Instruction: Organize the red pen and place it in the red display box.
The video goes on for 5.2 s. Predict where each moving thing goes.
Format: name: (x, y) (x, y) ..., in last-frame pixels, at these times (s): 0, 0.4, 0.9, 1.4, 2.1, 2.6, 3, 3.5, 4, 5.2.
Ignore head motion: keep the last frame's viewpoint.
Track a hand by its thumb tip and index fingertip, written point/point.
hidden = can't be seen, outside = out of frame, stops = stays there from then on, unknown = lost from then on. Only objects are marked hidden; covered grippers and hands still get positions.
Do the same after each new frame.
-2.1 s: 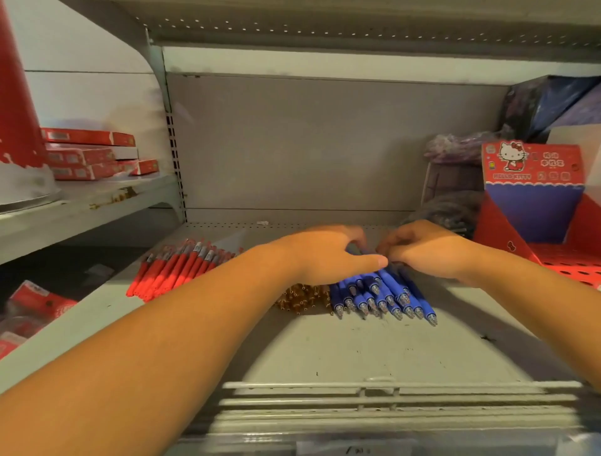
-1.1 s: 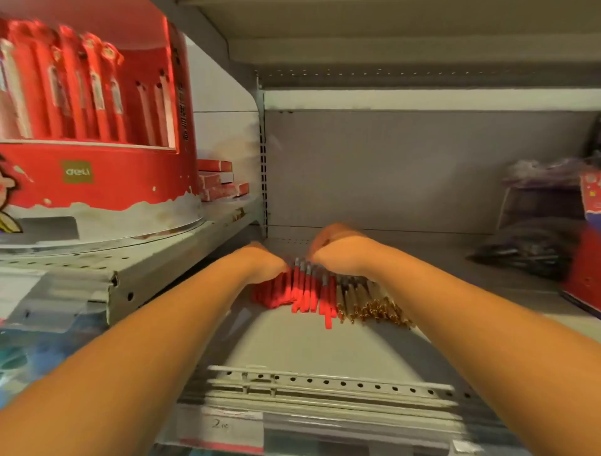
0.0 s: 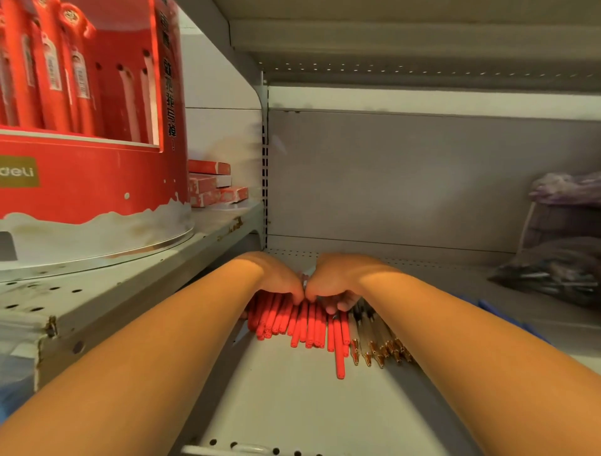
bunch of red pens: (272, 306) (272, 305) (281, 302) (282, 289) (369, 240) outside outside outside outside outside
red pen with clear cap: hidden hidden (327, 310) (332, 295) (492, 253) outside hidden outside outside outside
left hand: (295, 303)/(281, 309) (299, 306)/(285, 308) (289, 306)/(285, 314) (284, 305)/(281, 301) (391, 261)/(384, 243) outside unknown
right hand: (312, 297)/(315, 297) (305, 289)/(308, 293) (317, 280)/(313, 289) (327, 265)/(320, 273) (466, 207)/(452, 207) outside outside outside outside outside

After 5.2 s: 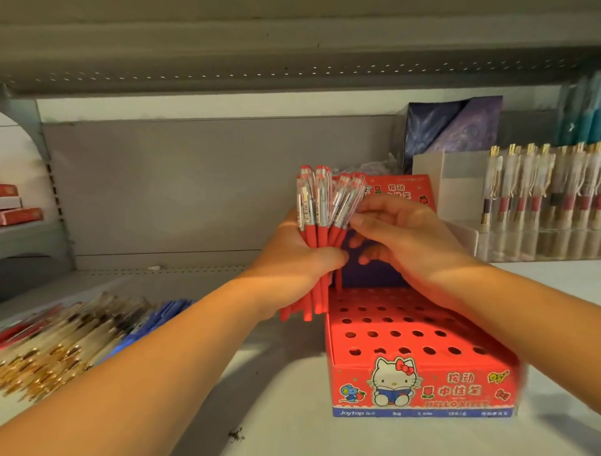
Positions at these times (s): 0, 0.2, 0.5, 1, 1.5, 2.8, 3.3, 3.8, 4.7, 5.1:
bunch of red pens: (317, 240) (318, 238) (318, 239) (300, 221) (311, 239) (322, 231) (298, 221) (305, 226) (323, 236) (302, 220)
red pen with clear cap: (339, 235) (343, 237) (345, 240) (358, 229) (375, 247) (363, 266) stops
red pen with clear cap: hidden hidden hidden hidden hidden (363, 227) (389, 236) (385, 245) (375, 263) (375, 263)
red pen with clear cap: hidden hidden hidden hidden hidden hidden hidden hidden (352, 232) (380, 215)
left hand: (342, 256)/(338, 245) (345, 254)/(340, 242) (348, 257)/(341, 249) (325, 234)/(324, 213) (329, 251)/(326, 232) (357, 241)/(352, 247) (325, 228)/(318, 226) (332, 231)/(327, 229) (363, 253)/(360, 255) (330, 225)/(329, 241)
right hand: (349, 221)/(349, 211) (351, 222)/(353, 203) (354, 220)/(361, 188) (385, 191)/(396, 180) (374, 209)/(389, 196) (365, 203)/(356, 194) (376, 205)/(400, 179) (370, 220)/(385, 192) (362, 208)/(365, 183) (399, 178)/(400, 161)

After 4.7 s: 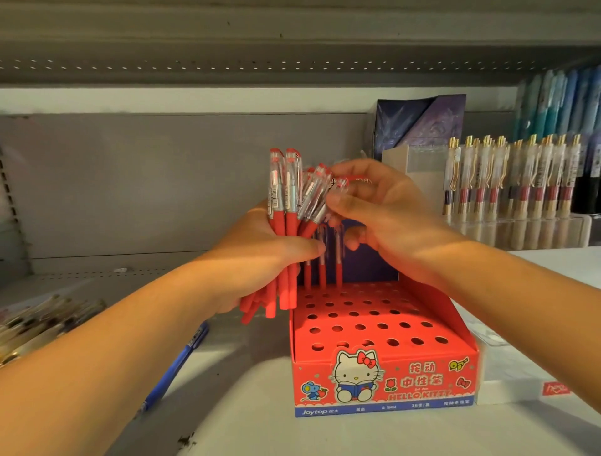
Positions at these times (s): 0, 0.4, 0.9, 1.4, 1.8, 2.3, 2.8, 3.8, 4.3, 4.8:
bunch of red pens: (285, 228) (264, 213) (268, 216) (272, 221) (277, 224) (278, 226) (271, 226) (267, 227) (270, 228) (279, 233)
red pen with clear cap: (315, 224) (345, 208) (358, 233) (358, 241) (354, 253) stops
red pen with clear cap: hidden hidden hidden hidden hidden (311, 218) (356, 205) (368, 237) (370, 253) (368, 259)
left hand: (325, 245)/(322, 247) (295, 218)/(292, 234) (300, 224)/(298, 239) (303, 228)/(302, 245) (313, 232)/(305, 250) (317, 235)/(318, 255) (308, 231)/(308, 244) (308, 229)/(304, 251) (307, 232)/(305, 252) (317, 241)/(316, 250)
right hand: (325, 200)/(329, 174) (364, 170)/(366, 154) (362, 198)/(356, 181) (361, 209)/(352, 191) (348, 221)/(341, 204) (333, 185)/(325, 180) (379, 158)/(375, 151) (363, 197)/(355, 186) (373, 216)/(364, 198) (320, 205)/(323, 190)

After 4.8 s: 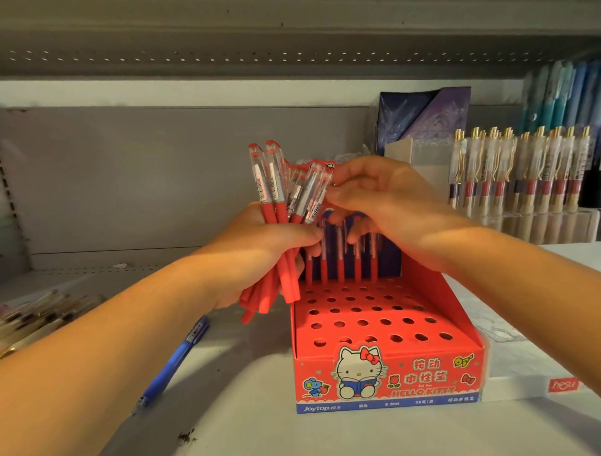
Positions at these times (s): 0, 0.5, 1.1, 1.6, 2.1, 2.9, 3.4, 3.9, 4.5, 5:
bunch of red pens: (280, 228) (278, 225) (276, 224) (278, 226) (280, 226) (285, 232) (281, 221) (262, 208) (268, 214) (272, 209)
red pen with clear cap: (309, 218) (339, 198) (380, 225) (387, 230) (390, 231) (396, 250) (388, 268) stops
red pen with clear cap: hidden hidden hidden hidden hidden hidden (303, 235) (307, 223) (329, 239) (306, 262)
left hand: (319, 236)/(317, 244) (324, 219)/(317, 246) (315, 220)/(310, 231) (318, 223)/(313, 239) (318, 226)/(316, 237) (325, 233)/(323, 248) (322, 220)/(321, 230) (295, 205)/(299, 213) (291, 218)/(287, 225) (305, 208)/(300, 227)
right hand: (322, 199)/(325, 183) (361, 159)/(362, 149) (368, 188)/(369, 169) (381, 186)/(378, 174) (386, 187)/(381, 173) (394, 206)/(404, 198) (322, 201)/(323, 175) (336, 185)/(339, 169) (346, 190)/(347, 184) (321, 241)/(292, 230)

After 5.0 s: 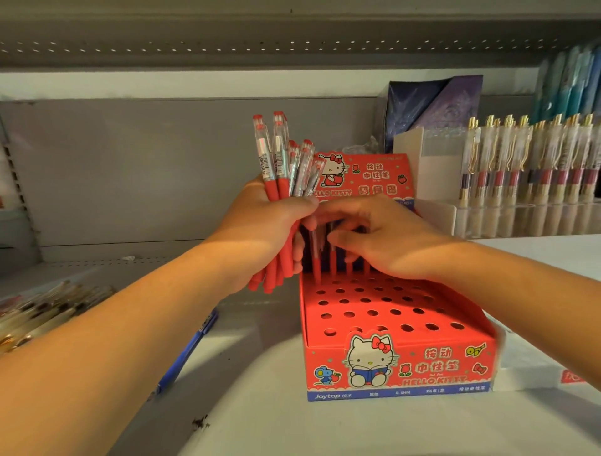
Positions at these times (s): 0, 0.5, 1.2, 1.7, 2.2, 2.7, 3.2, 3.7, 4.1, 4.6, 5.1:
bunch of red pens: (282, 199) (291, 207) (272, 199) (280, 199) (281, 199) (282, 200) (283, 203) (283, 202) (280, 201) (289, 208) (294, 214)
red pen with clear cap: hidden (313, 226) (351, 208) (347, 232) (341, 241) (334, 247) stops
red pen with clear cap: hidden hidden hidden hidden hidden hidden hidden (319, 214) (364, 214) (353, 241) (354, 246)
left hand: (314, 198)/(309, 218) (330, 212)/(329, 234) (300, 202)/(303, 200) (311, 201)/(309, 213) (313, 203)/(314, 220) (318, 202)/(317, 213) (320, 205)/(318, 218) (328, 197)/(333, 209) (316, 198)/(313, 216) (326, 200)/(325, 221) (336, 208)/(333, 239)
right hand: (330, 232)/(301, 220) (330, 184)/(334, 177) (376, 148)/(376, 142) (340, 193)/(352, 182) (332, 211)/(341, 198) (326, 226)/(327, 208) (340, 225)/(331, 213) (346, 173)/(344, 164) (371, 157)/(374, 148) (347, 205)/(347, 194) (336, 178)/(343, 170)

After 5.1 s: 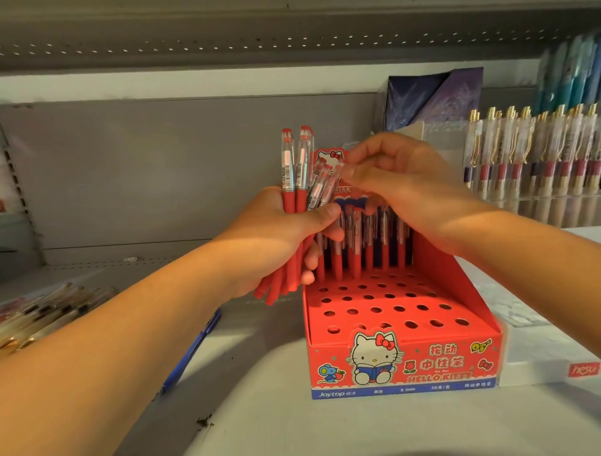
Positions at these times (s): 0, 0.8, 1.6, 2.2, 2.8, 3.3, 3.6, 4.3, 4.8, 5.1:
bunch of red pens: (295, 212) (282, 208) (285, 210) (295, 212) (286, 204) (288, 212) (294, 209) (300, 208) (299, 211) (307, 214)
red pen with clear cap: (318, 214) (351, 196) (372, 233) (379, 240) stops
red pen with clear cap: hidden hidden hidden (316, 219) (333, 192) (356, 187) (386, 218) (391, 227) (393, 240) (417, 247)
left hand: (337, 205)/(335, 236) (322, 199)/(322, 208) (323, 202)/(320, 215) (339, 203)/(340, 233) (330, 186)/(337, 207) (326, 200)/(322, 218) (330, 187)/(314, 212) (327, 195)/(328, 205) (328, 193)/(331, 192) (346, 195)/(343, 212)
right hand: (337, 174)/(344, 166) (379, 124)/(380, 129) (353, 191)/(372, 184) (341, 167)/(339, 175) (363, 147)/(364, 134) (384, 134)/(387, 122) (376, 161)/(372, 150) (378, 179)/(387, 169) (387, 198)/(385, 202) (332, 182)/(332, 166)

